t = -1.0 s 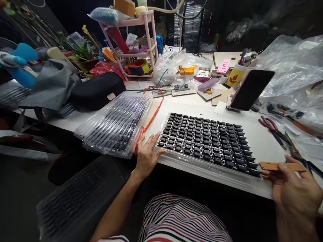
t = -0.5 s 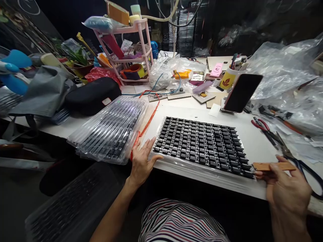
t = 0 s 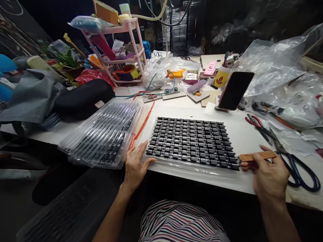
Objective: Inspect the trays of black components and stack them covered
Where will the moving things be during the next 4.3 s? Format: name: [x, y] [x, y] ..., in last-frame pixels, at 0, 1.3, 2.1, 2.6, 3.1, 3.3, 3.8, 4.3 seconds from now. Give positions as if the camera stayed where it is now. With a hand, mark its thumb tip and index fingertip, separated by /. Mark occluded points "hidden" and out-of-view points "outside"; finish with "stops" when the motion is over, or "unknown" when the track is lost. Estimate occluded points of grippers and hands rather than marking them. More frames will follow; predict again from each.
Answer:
wooden-handled blade tool: [256, 156] [177, 119] [175, 119] [175, 120] [175, 119] [195, 108] [268, 149] [259, 150]
clear ribbed lid with green sticker: [102, 130] [102, 130] [102, 130] [102, 130] [102, 130] [102, 130] [101, 130] [75, 123]
left hand: [155, 158]/[148, 141] [177, 146]/[172, 134] [178, 146]/[172, 134] [178, 145]/[172, 134] [178, 145]/[172, 134] [174, 145]/[168, 129] [90, 157]/[66, 158] [75, 170]/[47, 161]
right hand: [251, 152]/[260, 145] [173, 117]/[176, 108] [171, 117]/[174, 109] [171, 117]/[174, 110] [172, 117]/[173, 111] [193, 106]/[196, 96] [268, 152]/[265, 144] [251, 155]/[247, 147]

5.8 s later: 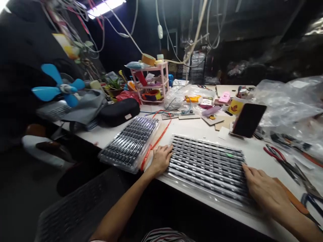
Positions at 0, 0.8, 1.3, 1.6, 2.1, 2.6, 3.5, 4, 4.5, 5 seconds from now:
clear ribbed lid with green sticker: [207, 166] [183, 163] [183, 163] hidden hidden hidden hidden hidden hidden hidden
tray of black components: [131, 140] [124, 145] [126, 154] [171, 168] [209, 162] [214, 164] [217, 140] [211, 165] [207, 160] [206, 159]
clear ribbed plastic tray shell: hidden hidden hidden hidden hidden hidden [216, 140] [211, 164] [207, 158] [206, 157]
clear ribbed plastic lid: [131, 138] [123, 144] [124, 154] [169, 167] [211, 161] [218, 163] hidden hidden hidden hidden
left hand: [171, 152]/[174, 146] [104, 172]/[109, 160] [89, 171]/[94, 162] [125, 163]/[130, 152] [174, 144]/[169, 139] [173, 156]/[174, 146] [165, 123]/[167, 128] [171, 145]/[169, 142] [179, 150]/[187, 143] [182, 151]/[187, 143]
right hand: [250, 175]/[239, 168] [151, 125]/[153, 122] [153, 135]/[153, 133] unknown

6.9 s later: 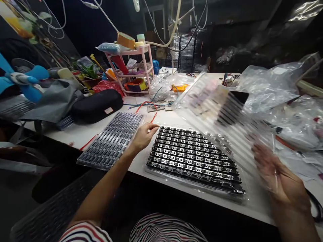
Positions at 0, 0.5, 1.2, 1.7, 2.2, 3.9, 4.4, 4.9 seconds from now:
clear ribbed plastic tray shell: [227, 124] [245, 121] [234, 119] [238, 122] [243, 116] hidden hidden hidden
left hand: [159, 127]/[161, 128] [188, 130]/[189, 132] [216, 163]/[217, 166] [239, 187]/[237, 189] [210, 172]/[209, 173] unknown
right hand: [270, 154]/[259, 143] [285, 167]/[270, 155] [289, 168]/[276, 158] [289, 169]/[274, 158] [288, 170]/[276, 159] unknown

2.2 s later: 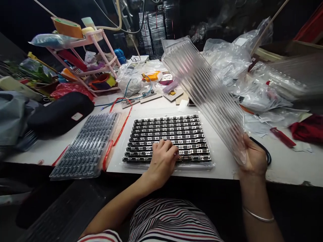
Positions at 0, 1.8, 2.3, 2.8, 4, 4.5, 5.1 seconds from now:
tray of black components: [168, 139] [168, 139] [168, 139] [168, 139] [168, 150] [173, 146] [168, 144]
clear ribbed plastic tray shell: [207, 94] hidden hidden hidden [168, 149] [173, 145] hidden

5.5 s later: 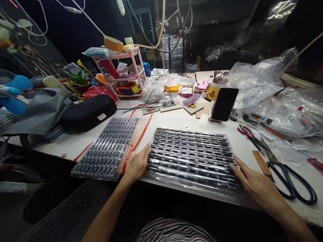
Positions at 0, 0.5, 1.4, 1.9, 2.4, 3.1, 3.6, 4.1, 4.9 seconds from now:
wooden-handled blade tool: [262, 164] [262, 164] [262, 164] [262, 164] [262, 164] [261, 156] [263, 159] [253, 179] [259, 153]
clear ribbed plastic lid: [191, 155] [190, 151] [103, 149] stops
left hand: [149, 151]/[150, 145] [143, 148]/[143, 139] [141, 163]/[138, 145] [158, 175]/[150, 149] [158, 176]/[147, 149] [155, 157]/[148, 138] [158, 142]/[152, 129] [162, 137]/[156, 125] [164, 140]/[158, 127]

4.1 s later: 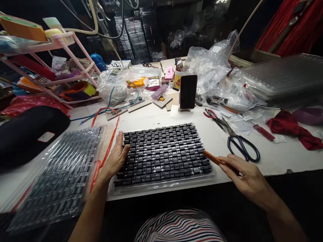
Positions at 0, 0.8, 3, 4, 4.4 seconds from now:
wooden-handled blade tool: [218, 161] [216, 136] [208, 149] [219, 147] [219, 161]
left hand: [129, 145]/[122, 131] [134, 147]/[126, 133] [103, 177]/[111, 163] [126, 192]/[115, 171] [128, 188]/[116, 169]
right hand: [222, 167]/[215, 161] [214, 139]/[215, 134] [214, 142]/[221, 129] [219, 142]/[223, 131] [214, 155]/[216, 144]

